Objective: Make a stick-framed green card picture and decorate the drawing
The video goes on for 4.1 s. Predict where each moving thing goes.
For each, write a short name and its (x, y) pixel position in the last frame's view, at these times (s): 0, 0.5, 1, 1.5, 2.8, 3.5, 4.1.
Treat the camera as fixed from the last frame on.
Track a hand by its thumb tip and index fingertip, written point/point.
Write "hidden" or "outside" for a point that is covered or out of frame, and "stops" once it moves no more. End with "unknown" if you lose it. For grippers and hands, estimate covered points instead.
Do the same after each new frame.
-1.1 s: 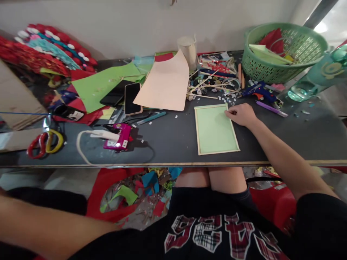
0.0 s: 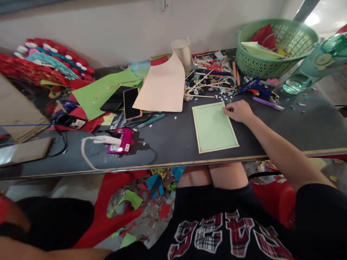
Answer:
stick-framed green card: (214, 127) (214, 127) (214, 127) (203, 116) (189, 97) (168, 81) (170, 80)
yellow and red handled scissors: hidden (218, 92) (254, 87) (242, 101) (242, 110) (224, 92) (227, 96)
right hand: (223, 109)/(231, 114) (209, 108)/(211, 112) (238, 97)/(247, 100) (231, 110)/(236, 110) (233, 120)/(235, 119) (215, 100)/(218, 101) (219, 103)/(225, 105)

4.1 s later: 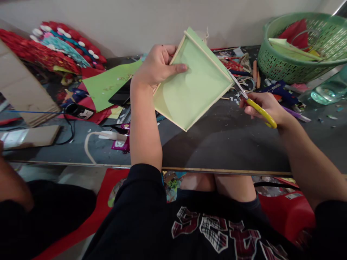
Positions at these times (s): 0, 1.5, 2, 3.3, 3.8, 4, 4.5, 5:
stick-framed green card: (192, 80) (199, 91) (203, 93) (209, 100) (212, 105) (213, 104) (214, 109) (208, 98)
yellow and red handled scissors: (249, 102) (245, 104) (246, 108) (247, 116) (246, 114) (246, 114) (240, 101) (243, 108)
left hand: (193, 69)/(188, 60) (202, 79)/(201, 68) (210, 83)/(204, 73) (211, 89)/(211, 80) (214, 96)/(214, 88) (214, 95)/(214, 88) (215, 100)/(214, 92) (208, 86)/(206, 80)
right hand: (240, 110)/(243, 111) (233, 113)/(241, 113) (231, 111)/(244, 114) (229, 110)/(243, 113) unknown

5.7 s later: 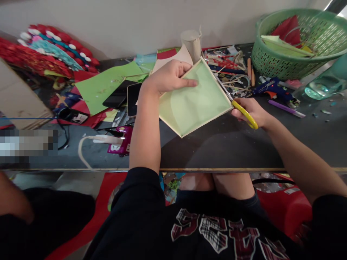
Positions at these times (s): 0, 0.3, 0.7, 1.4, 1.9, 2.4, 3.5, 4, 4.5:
stick-framed green card: (194, 98) (194, 97) (192, 96) (196, 102) (197, 102) (198, 103) (203, 111) stops
left hand: (205, 86)/(200, 81) (204, 85)/(199, 81) (203, 85)/(198, 80) (204, 92)/(206, 83) (206, 93)/(208, 84) (206, 93)/(207, 87) (212, 100)/(212, 95) (211, 98)/(211, 91) (206, 98)/(206, 91)
right hand: (228, 112)/(235, 114) (225, 112)/(235, 113) (221, 111)/(232, 113) (222, 110)/(233, 113) (225, 107)/(231, 112) (225, 107)/(234, 111) (224, 106)/(235, 114) (231, 108)/(233, 111) (232, 108)/(236, 112)

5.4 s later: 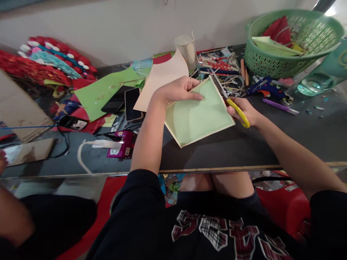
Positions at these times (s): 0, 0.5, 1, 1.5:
stick-framed green card: (198, 113) (199, 115) (201, 114) (212, 128)
yellow and red handled scissors: (229, 100) (228, 102) (237, 89) (246, 86)
left hand: (206, 102)/(204, 97) (205, 101)/(203, 96) (206, 98)/(204, 94) (206, 108)/(196, 95)
right hand: (224, 109)/(230, 111) (222, 108)/(233, 112) (228, 97)/(235, 107) (237, 88)/(235, 97)

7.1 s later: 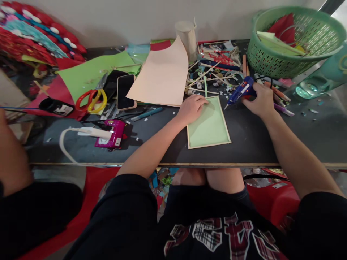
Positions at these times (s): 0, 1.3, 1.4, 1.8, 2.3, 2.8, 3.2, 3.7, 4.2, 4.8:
dark blue hot glue gun: (241, 90) (239, 93) (239, 94) (239, 93) (248, 84) (267, 72) (262, 75) stops
left hand: (202, 103)/(208, 104) (202, 103)/(209, 104) (203, 103)/(209, 104) (203, 103)/(210, 103) (203, 103)/(211, 102) (214, 112)/(223, 111) (214, 112)/(222, 113) (217, 112)/(221, 112) (215, 115)/(222, 113) (200, 104)/(202, 100)
right hand: (242, 99)/(246, 94) (239, 101)/(243, 98) (239, 101)/(244, 99) (240, 101)/(243, 98) (246, 94)/(253, 79) (258, 84)/(277, 71) (255, 85)/(274, 71) (253, 87)/(272, 72) (252, 86)/(270, 73) (252, 88)/(268, 73)

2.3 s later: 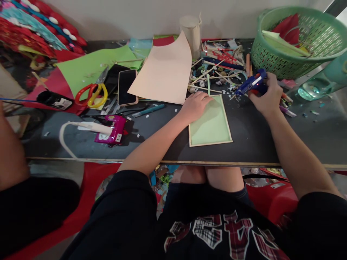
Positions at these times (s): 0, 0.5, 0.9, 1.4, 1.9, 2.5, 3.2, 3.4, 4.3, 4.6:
stick-framed green card: (209, 121) (209, 121) (209, 121) (209, 121) (209, 121) (209, 121) (226, 121) (227, 120) stops
dark blue hot glue gun: (252, 84) (270, 72) (265, 75) (264, 76) (262, 77) (264, 77) (248, 87) (235, 94) (224, 99) (223, 99)
left hand: (205, 101)/(213, 101) (216, 111)/(225, 111) (216, 111)/(224, 112) (219, 111)/(223, 111) (217, 114)/(224, 113) (203, 102)/(205, 98) (204, 110)/(204, 113) (204, 108)/(205, 111) stops
right hand: (248, 94)/(257, 79) (261, 84)/(281, 71) (258, 85)/(278, 72) (256, 87)/(276, 73) (255, 86)/(273, 73) (254, 88)/(272, 73) (241, 94)/(252, 80) (235, 101)/(239, 90) (226, 108)/(231, 104) (226, 108)/(231, 105)

